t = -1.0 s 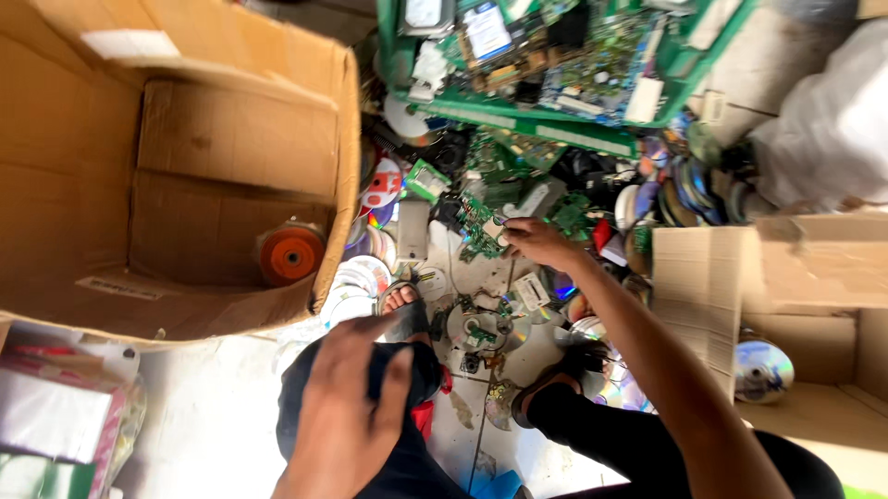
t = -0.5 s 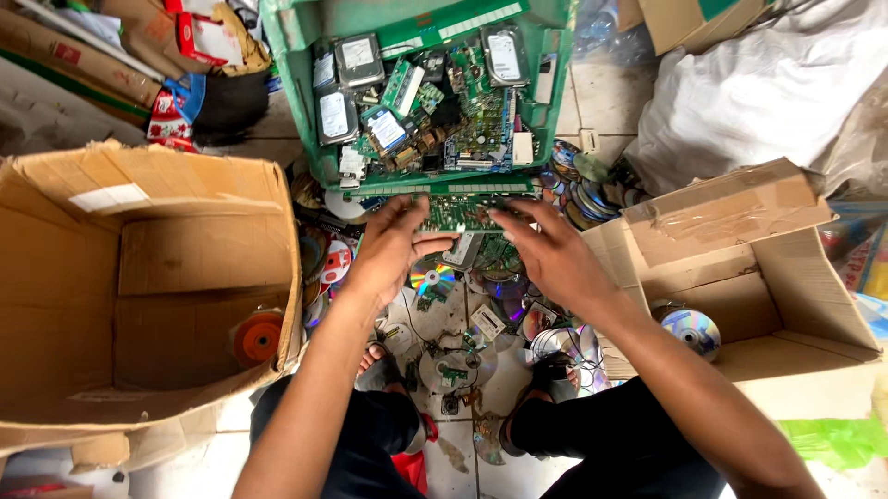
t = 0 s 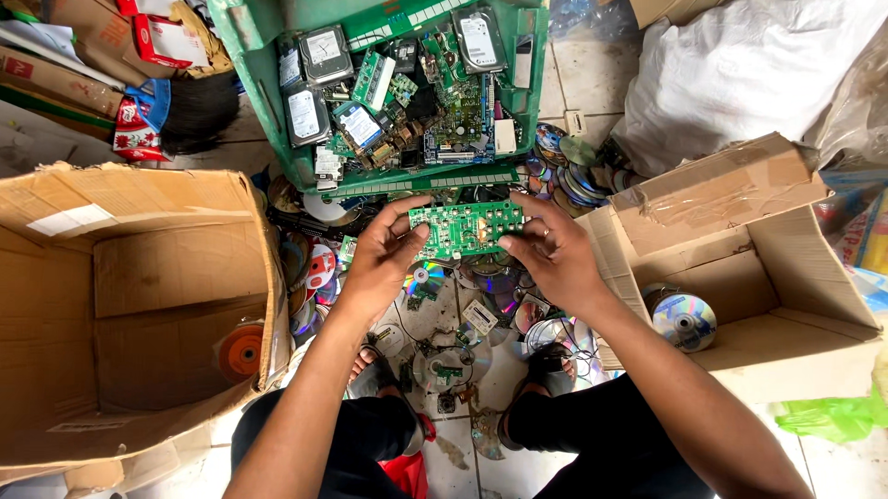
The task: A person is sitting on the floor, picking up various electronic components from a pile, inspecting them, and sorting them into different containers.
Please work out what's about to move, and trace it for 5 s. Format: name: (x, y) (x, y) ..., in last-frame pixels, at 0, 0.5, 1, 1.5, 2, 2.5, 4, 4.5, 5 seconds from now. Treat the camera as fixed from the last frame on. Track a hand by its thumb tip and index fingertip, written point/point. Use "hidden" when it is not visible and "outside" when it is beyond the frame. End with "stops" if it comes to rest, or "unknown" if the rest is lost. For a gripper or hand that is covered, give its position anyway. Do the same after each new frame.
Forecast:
green rectangular circuit board: (466, 230) (472, 233) (477, 236) (467, 232) (472, 229) (468, 232) (462, 226) (468, 211) (433, 231)
left hand: (427, 226)/(428, 193) (434, 245)/(436, 210) (443, 250)/(441, 218) (431, 243)/(427, 213) (441, 251)/(435, 217) (434, 253)/(428, 221) (467, 252)/(455, 257) (447, 240)/(444, 250) (404, 219)/(416, 224)
right hand: (512, 241)/(519, 201) (509, 237)/(513, 196) (488, 246)/(477, 238) (512, 234)/(504, 234) (492, 242)/(478, 230) (490, 245)/(474, 235) (498, 207)/(492, 191) (505, 210)/(503, 187) (454, 269)/(456, 239)

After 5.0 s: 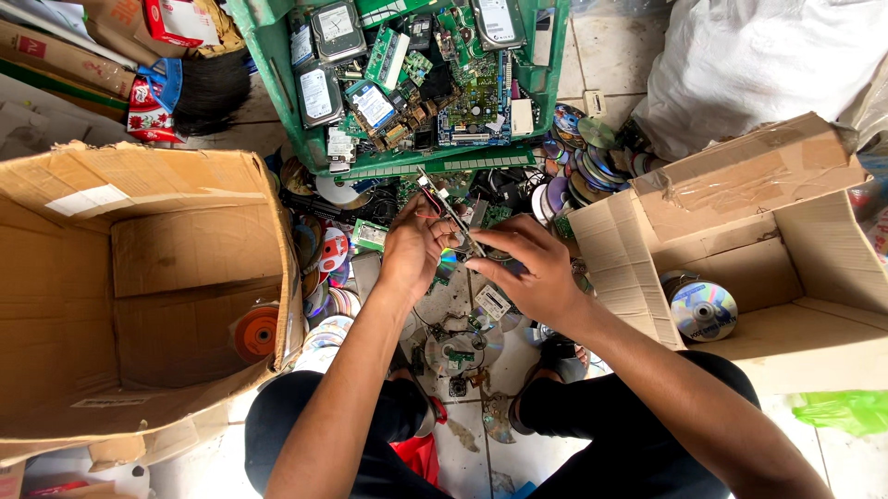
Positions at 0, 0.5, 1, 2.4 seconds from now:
green rectangular circuit board: (450, 215) (475, 208) (490, 237) (472, 92)
left hand: (419, 203)/(431, 208) (411, 197)/(426, 178) (447, 226)/(443, 208) (454, 331)/(453, 319)
right hand: (472, 253)/(475, 222) (527, 217)/(512, 219) (523, 232)/(522, 218) (469, 100)/(476, 81)

